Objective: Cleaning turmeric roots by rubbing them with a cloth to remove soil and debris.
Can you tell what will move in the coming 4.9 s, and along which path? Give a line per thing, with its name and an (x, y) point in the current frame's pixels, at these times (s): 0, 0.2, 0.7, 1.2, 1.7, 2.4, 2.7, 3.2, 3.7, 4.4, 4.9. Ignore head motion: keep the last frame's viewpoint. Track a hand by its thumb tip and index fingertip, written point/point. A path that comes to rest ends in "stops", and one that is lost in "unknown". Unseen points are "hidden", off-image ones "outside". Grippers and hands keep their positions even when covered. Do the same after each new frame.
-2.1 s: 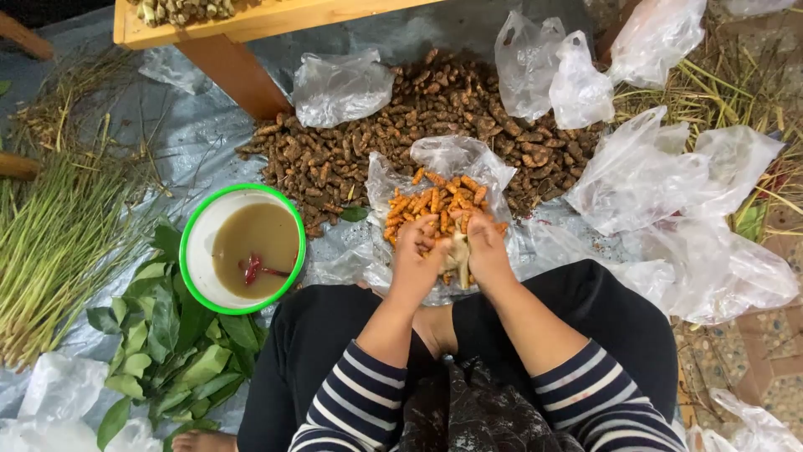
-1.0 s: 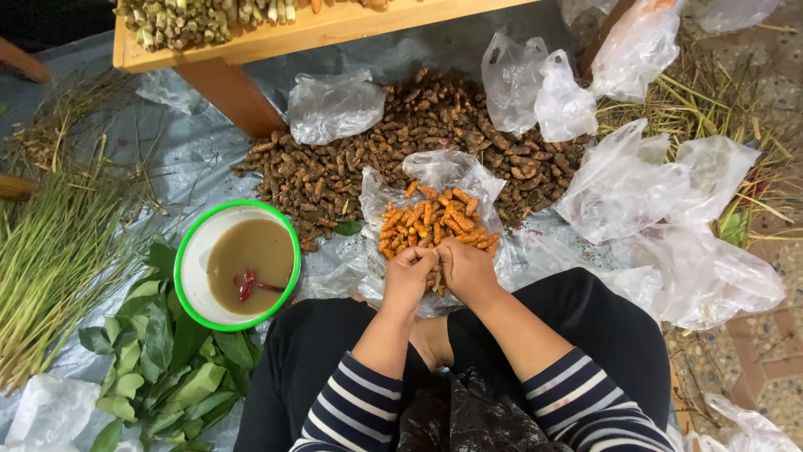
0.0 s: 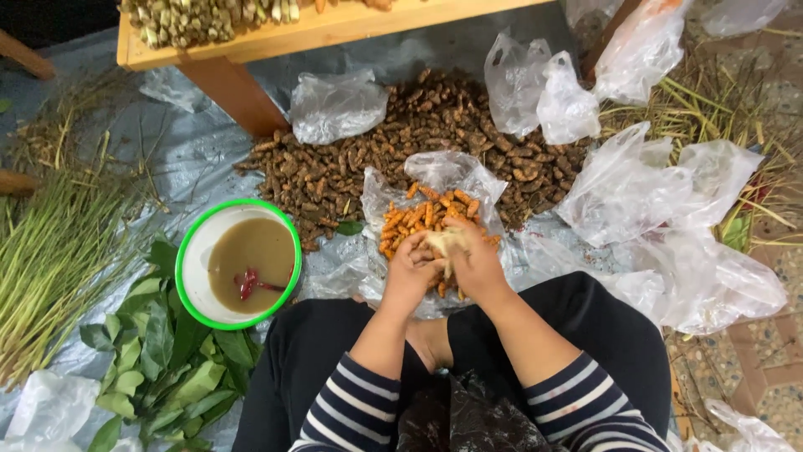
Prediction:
beige cloth: (443, 244) (488, 229) (509, 221) (502, 207) (479, 224) (467, 253) (456, 278) (479, 282) (471, 280) (454, 306) (467, 281)
orange turmeric root: (421, 243) (420, 241) (488, 70) hidden hidden hidden hidden hidden hidden hidden hidden
left hand: (442, 262)/(422, 233) (426, 244)/(416, 232) (489, 85)/(483, 67) outside (473, 252)/(463, 211) (413, 246)/(420, 227) (420, 250)/(428, 234) (464, 273)/(459, 254) (455, 272)/(455, 270) (458, 277)/(459, 276) (456, 272)/(454, 270)
right hand: (452, 246)/(446, 219) (491, 230)/(502, 194) (520, 203)/(513, 198) (507, 203)/(506, 191) (479, 219)/(484, 209) (499, 244)/(500, 233) (472, 285)/(468, 265) (494, 256)/(490, 254) (509, 267)/(503, 246) (457, 313)/(458, 242) (514, 266)/(479, 240)

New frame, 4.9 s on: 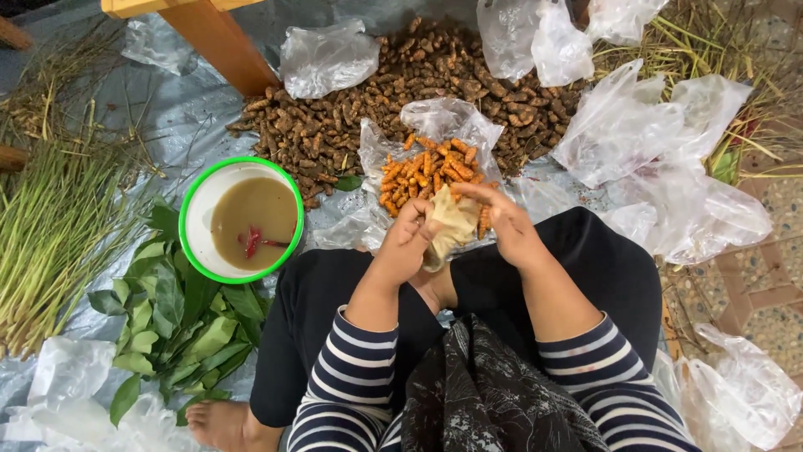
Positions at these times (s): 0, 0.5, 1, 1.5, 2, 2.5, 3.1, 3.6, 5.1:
beige cloth: (449, 226) (442, 240) (468, 257) (531, 183) (521, 174) (507, 172) (427, 201) (441, 199) (432, 208)
left hand: (438, 218)/(436, 217) (436, 222)/(424, 203) (451, 217)/(434, 217) (397, 183)/(394, 182) (417, 157)/(424, 151) (432, 145)/(428, 148) (442, 219)/(432, 219) (442, 215)/(424, 191) (428, 210)/(425, 195)
right hand: (493, 205)/(459, 186) (454, 231)/(453, 226) (481, 217)/(441, 211) (537, 153)/(486, 150) (530, 147)/(486, 139) (521, 155)/(488, 138) (429, 204)/(427, 202) (438, 177)/(428, 191) (441, 215)/(437, 205)

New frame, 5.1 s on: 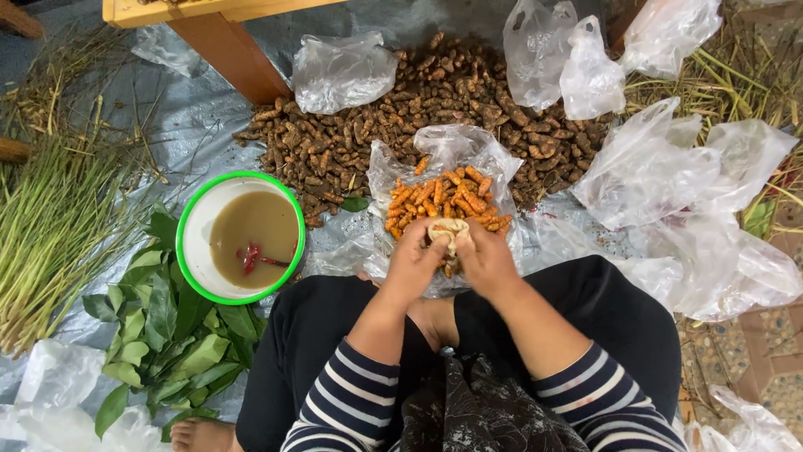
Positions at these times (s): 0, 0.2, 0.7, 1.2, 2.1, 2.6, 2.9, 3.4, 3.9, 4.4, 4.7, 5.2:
beige cloth: (448, 235) (452, 260) (452, 252) (443, 246) (452, 253) (449, 247) (467, 228) (451, 231) (481, 220) (488, 223) (475, 227) (462, 237)
orange turmeric root with yellow tip: hidden hidden hidden hidden (443, 239) (452, 232) (437, 231) (438, 242) (434, 234) (428, 231) (421, 235) (428, 240)
left hand: (444, 237)/(441, 220) (445, 240)/(449, 241) (445, 244)/(442, 245) (422, 236)/(433, 243) (432, 227)/(445, 227) (417, 226)/(427, 200) (437, 234)/(437, 221) (448, 245)/(443, 237) (423, 229)/(421, 221) (411, 228)/(423, 220) (395, 228)/(407, 218) (411, 249)/(420, 231)
right hand: (456, 242)/(453, 230) (459, 244)/(454, 260) (461, 250)/(458, 269) (441, 260)/(447, 235) (466, 223)/(448, 247) (466, 229)/(453, 238) (488, 218)/(479, 218) (454, 233)/(461, 237) (509, 205)/(483, 206) (507, 206)/(492, 214) (484, 219)/(472, 211) (454, 242)/(453, 228)

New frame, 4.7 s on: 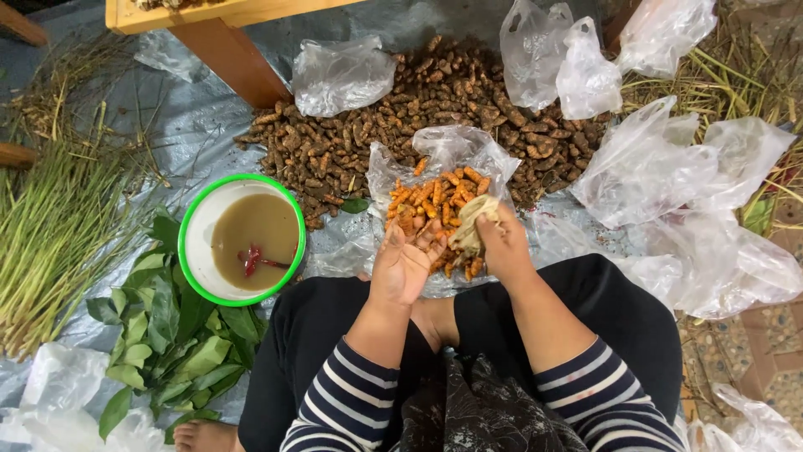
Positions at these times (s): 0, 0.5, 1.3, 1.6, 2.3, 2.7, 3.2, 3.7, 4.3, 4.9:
beige cloth: (474, 225) (461, 234) (476, 247) (478, 251) (477, 255) (483, 243) (499, 237) (470, 243) (463, 235) (460, 236)
orange turmeric root with yellow tip: (420, 234) (428, 238) (427, 273) (440, 287) (479, 311) (471, 290) (427, 244) (444, 258) (438, 232) (444, 229)
left hand: (394, 227)/(406, 217) (411, 247)/(419, 229) (417, 282)/(420, 265) (430, 294)/(435, 277) (471, 316)/(473, 299) (463, 299)/(470, 279) (420, 241)/(415, 232) (462, 262)/(455, 248) (450, 240)/(444, 225) (452, 239)/(447, 221)
right hand: (484, 217)/(471, 208) (453, 240)/(453, 226) (456, 245)/(453, 237) (455, 249)/(454, 243) (457, 252)/(459, 250) (470, 230)/(473, 225) (472, 228)/(479, 220) (464, 236)/(464, 233) (453, 232)/(452, 233) (468, 218)/(458, 224)

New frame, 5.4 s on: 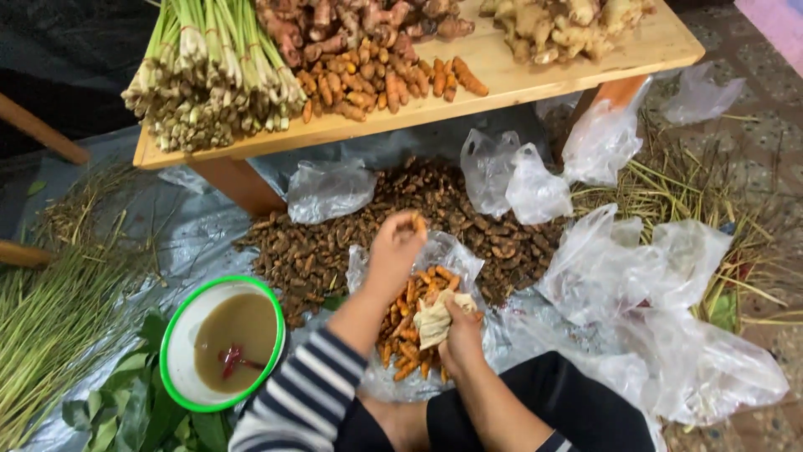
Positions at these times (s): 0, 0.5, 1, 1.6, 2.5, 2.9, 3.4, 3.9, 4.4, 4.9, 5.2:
beige cloth: (439, 318) (447, 311) (445, 312) (470, 286) (458, 272) (446, 297) (408, 309) (402, 318) (408, 322) (409, 320) (402, 340)
orange turmeric root with yellow tip: (417, 225) (440, 146) (465, 65) hidden hidden hidden hidden hidden hidden hidden hidden
small orange turmeric root: (389, 256) (389, 256) (389, 256) (389, 256) (385, 254) (366, 253) (382, 322) (393, 320) (403, 319) hidden hidden
left hand: (428, 237)/(420, 217) (489, 77)/(489, 62) (487, 95)/(493, 82) (383, 277)/(383, 276) (386, 263)/(378, 260) (360, 259)/(367, 262) (389, 333)/(383, 324) (392, 328)/(381, 331) (386, 315)/(396, 312) (398, 327)/(395, 314) (404, 324)/(400, 320)
right hand: (451, 301)/(440, 297) (451, 294)/(439, 292) (449, 294)/(440, 292) (477, 276)/(482, 263) (473, 271)/(474, 256) (444, 274)/(450, 265) (415, 302)/(422, 289) (405, 325)/(407, 297) (415, 310)/(421, 295) (402, 321)/(408, 295) (402, 326)/(400, 322)

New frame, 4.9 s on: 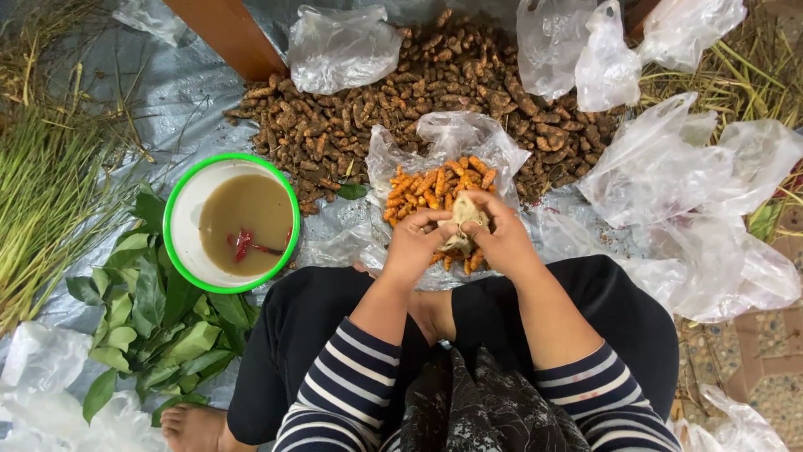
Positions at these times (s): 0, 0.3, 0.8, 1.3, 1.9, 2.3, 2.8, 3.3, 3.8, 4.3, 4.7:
beige cloth: (465, 222) (456, 243) (459, 237) (460, 230) (464, 237) (461, 237) (460, 232) (453, 223) (475, 217) (464, 226) (484, 206)
left hand: (454, 229)/(448, 215) (459, 226)/(450, 222) (453, 228)/(453, 247) (443, 220)/(451, 258) (456, 224)/(450, 227) (441, 215)/(438, 198) (457, 222)/(452, 213) (457, 229)/(451, 220) (447, 221)/(440, 210) (462, 231)/(454, 227) (444, 214)/(447, 197)
right hand: (459, 223)/(465, 196) (460, 228)/(459, 224) (467, 215)/(457, 218) (463, 229)/(464, 256) (476, 209)/(469, 217) (462, 217)/(461, 215) (474, 219)/(471, 210) (456, 224)/(455, 209) (500, 199)/(495, 193) (464, 227)/(467, 212) (512, 196)/(504, 188)

